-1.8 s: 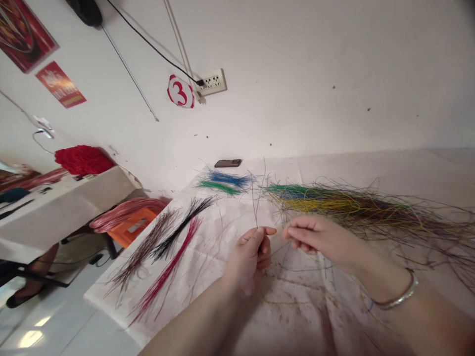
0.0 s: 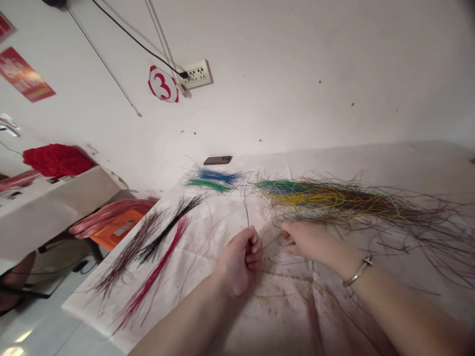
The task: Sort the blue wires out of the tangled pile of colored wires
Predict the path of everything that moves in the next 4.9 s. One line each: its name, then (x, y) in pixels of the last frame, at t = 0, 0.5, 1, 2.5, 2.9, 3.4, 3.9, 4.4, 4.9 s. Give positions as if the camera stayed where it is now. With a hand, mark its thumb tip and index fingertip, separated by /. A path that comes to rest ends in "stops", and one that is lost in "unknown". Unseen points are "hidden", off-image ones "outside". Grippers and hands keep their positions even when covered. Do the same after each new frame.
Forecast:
bunch of thin blue wires: (248, 221) (250, 221) hidden (249, 220) (266, 249) (291, 244) (262, 223) (258, 218) (259, 220)
right hand: (288, 248)/(287, 241) (288, 251)/(285, 249) (271, 254)/(271, 275) (293, 210)/(285, 206) (264, 226)/(251, 245) (332, 174)/(343, 202) (380, 156)/(394, 184) (312, 219)/(307, 221) (317, 213)/(316, 218)

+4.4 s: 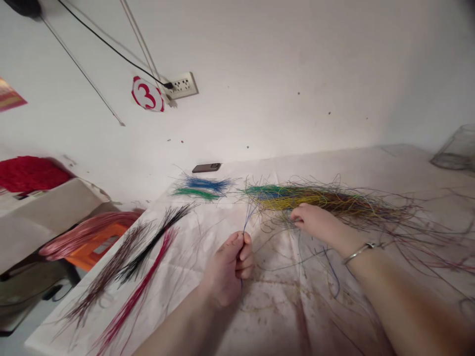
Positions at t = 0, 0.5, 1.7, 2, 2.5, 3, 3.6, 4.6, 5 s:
bunch of thin blue wires: (245, 226) (246, 228) (246, 229) (241, 227) (244, 230) (251, 237) (256, 242) (238, 229) (236, 228)
single blue wire: hidden hidden (291, 208) (307, 193) (283, 226) (256, 229) hidden hidden hidden
left hand: (244, 235)/(246, 243) (245, 237)/(247, 244) (243, 236)/(247, 245) (241, 236)/(245, 244) (246, 238)/(246, 247) (250, 241)/(260, 253) (257, 250)/(263, 262) (243, 236)/(245, 243) (240, 235)/(244, 242)
right hand: (299, 223)/(294, 225) (302, 217)/(302, 221) (297, 204)/(298, 208) (307, 189)/(311, 195) (279, 215)/(274, 213) (259, 230)/(261, 233) (280, 202)/(284, 215) (297, 238)/(296, 241) (287, 223)/(292, 227)

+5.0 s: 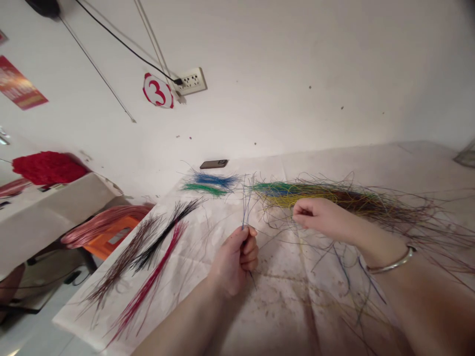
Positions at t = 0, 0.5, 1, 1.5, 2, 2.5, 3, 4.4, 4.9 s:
bunch of thin blue wires: (244, 222) (235, 221) (224, 222) (224, 220) (239, 224) (242, 227) (244, 225) (228, 220) (222, 221)
left hand: (248, 229)/(252, 237) (241, 227)/(242, 236) (232, 224)/(232, 223) (238, 227)/(233, 218) (250, 228)/(245, 235) (255, 238)/(252, 227) (253, 230)/(256, 227) (239, 225)/(237, 224) (231, 222)/(231, 229)
right hand: (296, 219)/(301, 224) (300, 195)/(302, 201) (292, 225)/(286, 226) (307, 239)/(305, 242) (290, 224)/(296, 228) (290, 223)/(294, 224) (266, 249)/(270, 251) (323, 180)/(322, 184) (281, 223)/(282, 233)

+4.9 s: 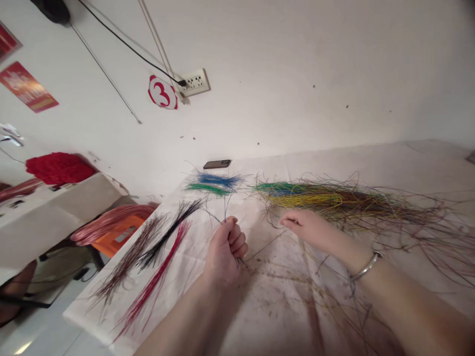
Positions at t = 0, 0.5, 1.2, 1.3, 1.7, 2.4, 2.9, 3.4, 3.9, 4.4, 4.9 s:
bunch of thin blue wires: (225, 221) (229, 220) (243, 225) (247, 226) (252, 229) (248, 227) (251, 229) stops
single blue wire: hidden hidden (298, 213) (302, 214) (279, 223) hidden hidden hidden hidden hidden hidden
left hand: (235, 222)/(234, 229) (239, 223)/(238, 236) (251, 227)/(256, 237) (254, 228)/(260, 239) (259, 231)/(271, 242) (259, 230)/(260, 238) (260, 233)/(261, 237) stops
right hand: (285, 224)/(285, 233) (300, 227)/(298, 231) (299, 198)/(302, 207) (305, 192)/(308, 202) (286, 202)/(290, 209) (292, 219)/(289, 222) (299, 226)/(297, 231) (292, 221)/(296, 225) (300, 225)/(300, 230) (292, 212)/(296, 217) (299, 194)/(291, 200)

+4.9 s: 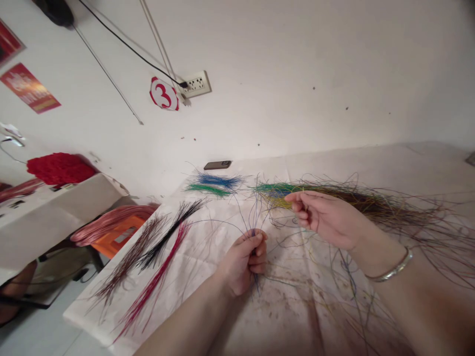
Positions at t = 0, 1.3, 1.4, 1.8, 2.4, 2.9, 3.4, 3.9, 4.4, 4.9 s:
bunch of thin blue wires: (253, 230) (255, 232) (255, 232) (255, 232) (255, 232) (254, 232) (254, 232) (255, 233) (259, 238) (251, 230)
single blue wire: hidden hidden hidden hidden hidden (288, 220) (304, 223) (275, 230) (273, 228) hidden
left hand: (263, 236)/(262, 241) (265, 237)/(264, 241) (266, 237)/(264, 242) (265, 237)/(264, 242) (265, 237)/(265, 242) (263, 237)/(264, 241) (264, 237)/(263, 241) (264, 236)/(269, 243) (269, 240)/(273, 252) (261, 232)/(262, 241)
right hand: (299, 195)/(291, 201) (299, 232)/(296, 231) (301, 232)/(298, 234) (304, 236)/(300, 238) (292, 243)/(291, 241) (291, 222)/(296, 228) (300, 198)/(304, 205) (278, 216)/(282, 218) (286, 208)/(292, 210) (307, 202)/(309, 205)

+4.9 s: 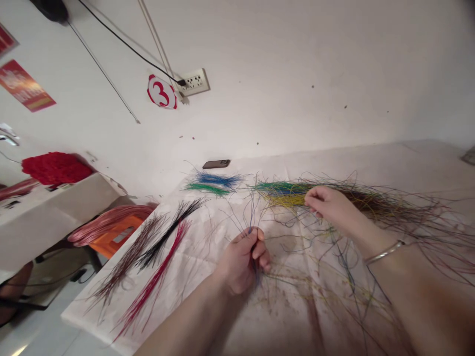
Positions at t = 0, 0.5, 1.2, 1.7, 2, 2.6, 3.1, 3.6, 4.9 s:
bunch of thin blue wires: (250, 228) (252, 229) (253, 228) (252, 229) (252, 229) (254, 229) (257, 233) (255, 234) (262, 232)
left hand: (260, 230)/(262, 239) (261, 232)/(262, 240) (260, 232)/(261, 240) (261, 232)/(262, 240) (261, 232)/(262, 240) (261, 232)/(262, 241) (266, 236)/(267, 244) (270, 240)/(263, 239) (266, 236)/(271, 251)
right hand: (307, 200)/(308, 204) (309, 214)/(305, 218) (298, 197)/(296, 208) (299, 208)/(305, 223) (306, 228)/(303, 228) (285, 226)/(290, 228) (268, 230)/(274, 233) (269, 245)/(271, 247) (265, 233)/(268, 238)

